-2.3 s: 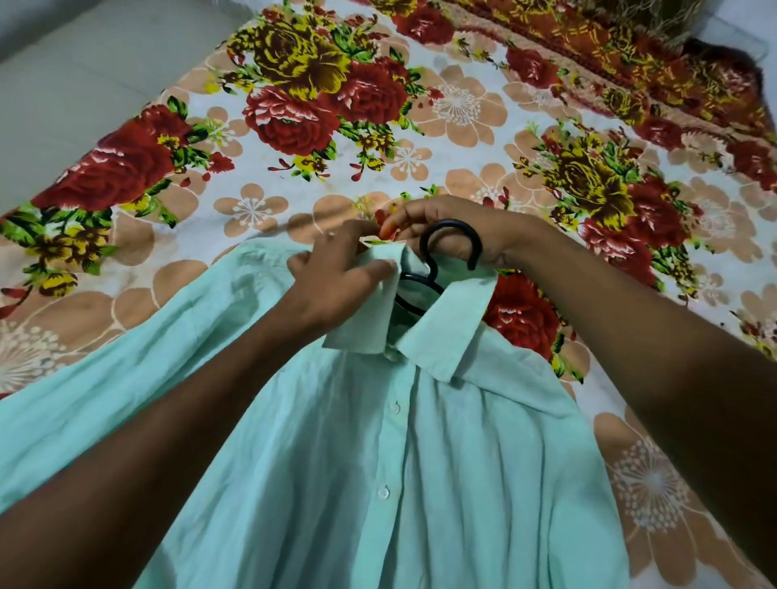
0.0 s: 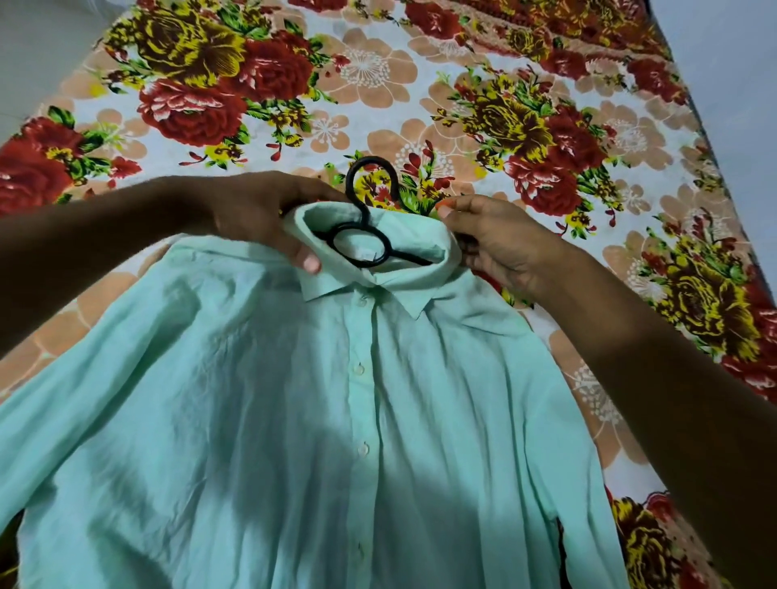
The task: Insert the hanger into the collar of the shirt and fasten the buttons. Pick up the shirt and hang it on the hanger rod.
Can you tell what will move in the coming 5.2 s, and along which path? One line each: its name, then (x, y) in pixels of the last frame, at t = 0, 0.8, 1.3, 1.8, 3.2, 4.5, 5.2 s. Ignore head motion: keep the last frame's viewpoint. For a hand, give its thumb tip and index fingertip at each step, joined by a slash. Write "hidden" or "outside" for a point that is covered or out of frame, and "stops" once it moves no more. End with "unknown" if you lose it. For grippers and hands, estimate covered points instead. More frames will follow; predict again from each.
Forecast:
left hand: (329, 274)/(354, 216) (316, 260)/(319, 236) (313, 261)/(308, 237) (298, 255)/(291, 237) unknown
right hand: (437, 215)/(432, 211) (427, 285)/(415, 240) (405, 267)/(409, 250) (421, 262)/(429, 271) unknown

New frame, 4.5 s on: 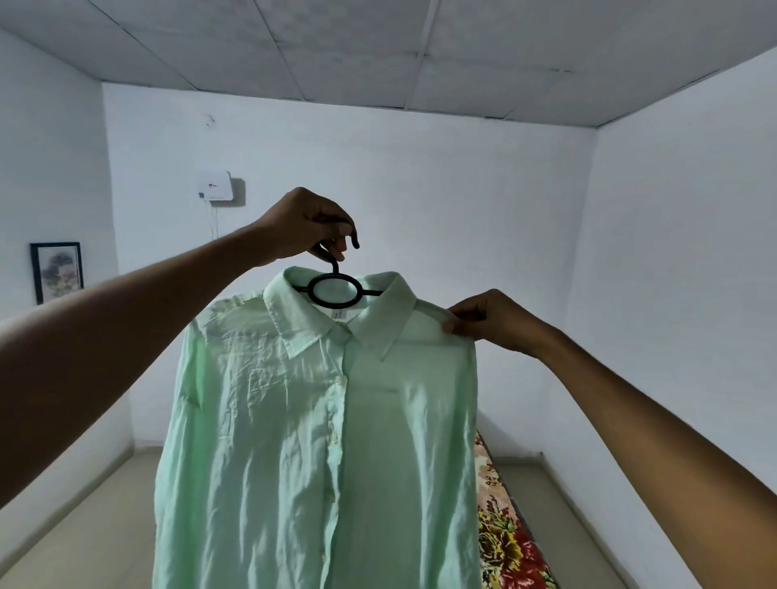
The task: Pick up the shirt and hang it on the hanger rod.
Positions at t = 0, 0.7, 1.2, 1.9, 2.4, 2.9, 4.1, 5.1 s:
mint green button-up shirt: (334, 461) (355, 456) (355, 454) (362, 442) (358, 443) (363, 445) (329, 440) (274, 538)
black plastic hanger: (335, 289) (352, 287) (355, 285) (361, 285) (372, 301) (383, 291) (348, 265) (240, 323)
left hand: (342, 231)/(347, 239) (358, 229)/(364, 238) (365, 227)/(370, 235) (287, 305)/(290, 294) (290, 304)/(294, 305) (270, 307)/(270, 307) (264, 271)/(256, 283) (164, 356)/(118, 355)
right hand: (444, 325)/(438, 321) (397, 294)/(397, 289) (387, 293)/(379, 281) (393, 302)/(402, 299) (363, 246)/(362, 254) (377, 232)/(373, 247) (403, 280)/(401, 286) (307, 323)/(303, 316)

